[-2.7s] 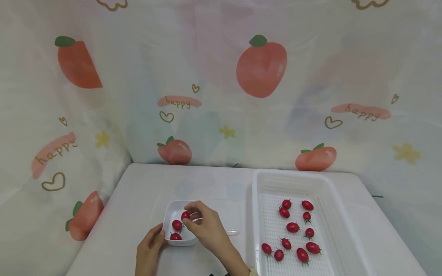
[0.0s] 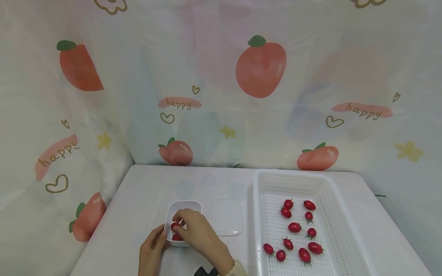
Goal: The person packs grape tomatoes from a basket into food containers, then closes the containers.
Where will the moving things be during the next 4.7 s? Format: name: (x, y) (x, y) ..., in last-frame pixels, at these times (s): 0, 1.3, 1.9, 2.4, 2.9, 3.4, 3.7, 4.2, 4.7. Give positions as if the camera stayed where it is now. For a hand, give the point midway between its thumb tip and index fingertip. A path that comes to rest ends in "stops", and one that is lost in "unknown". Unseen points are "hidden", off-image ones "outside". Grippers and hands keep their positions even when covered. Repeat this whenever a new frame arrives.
right hand: (183, 224) (217, 221) (245, 215) (267, 209) (285, 211) (293, 219) (296, 223) (300, 228) (299, 229)

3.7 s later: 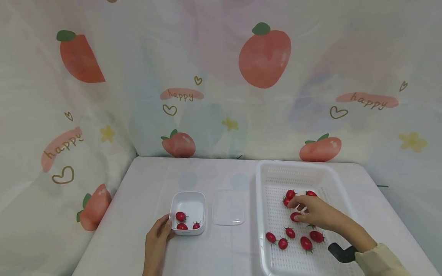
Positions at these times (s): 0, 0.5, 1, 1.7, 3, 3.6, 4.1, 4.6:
red grape tomato: (296, 217) (297, 216) (298, 217) (296, 211) (273, 187) (243, 185) (217, 190) (197, 195)
right hand: (298, 214) (302, 219) (301, 220) (300, 215) (278, 189) (249, 186) (223, 191) (205, 196)

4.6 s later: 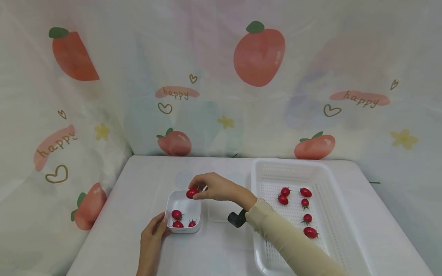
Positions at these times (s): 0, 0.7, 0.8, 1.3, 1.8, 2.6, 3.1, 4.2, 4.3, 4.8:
red grape tomato: (193, 193) (182, 210) (183, 211) (182, 217) (186, 218) stops
right hand: (200, 194) (189, 210) (190, 212) (191, 218) (193, 221) (193, 217) (193, 212) (228, 190) (233, 188) (258, 182)

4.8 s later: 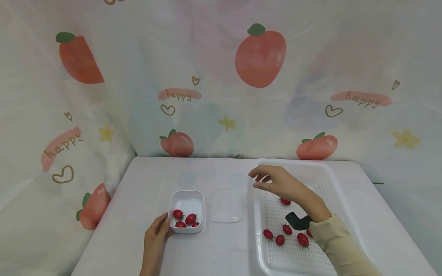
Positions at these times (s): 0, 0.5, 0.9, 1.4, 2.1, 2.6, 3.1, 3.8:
red grape tomato: (287, 192) (287, 192) (287, 192) (287, 192) (287, 191) (287, 192) (287, 188) (282, 177)
right hand: (259, 182) (280, 184) (287, 187) (292, 190) (292, 194) (292, 194) (292, 191) (288, 179)

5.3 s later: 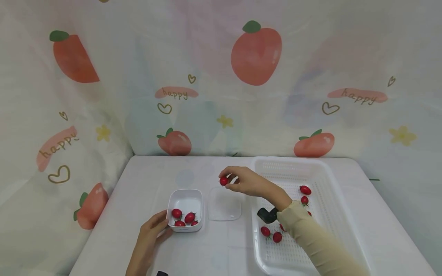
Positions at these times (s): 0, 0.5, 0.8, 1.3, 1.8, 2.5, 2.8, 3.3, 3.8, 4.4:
red grape tomato: (224, 181) (211, 187) (202, 190) (190, 197) (187, 202) (185, 211) stops
right hand: (231, 183) (218, 189) (208, 192) (198, 199) (195, 203) (194, 208) (193, 209) (194, 208) (199, 205) (217, 196)

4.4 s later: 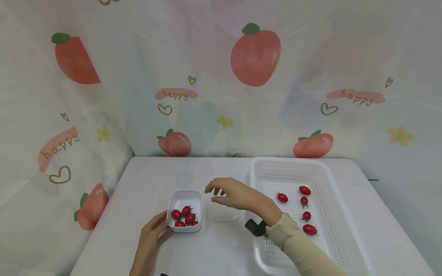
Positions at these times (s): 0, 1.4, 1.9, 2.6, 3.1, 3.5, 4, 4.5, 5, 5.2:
red grape tomato: (282, 198) (282, 198) (282, 198) (283, 197) (282, 197) (283, 193) (278, 186) (262, 180) (240, 180) (230, 183)
right hand: (217, 196) (278, 186) (288, 193) (288, 200) (287, 202) (288, 197) (282, 191) (267, 184) (245, 183) (236, 186)

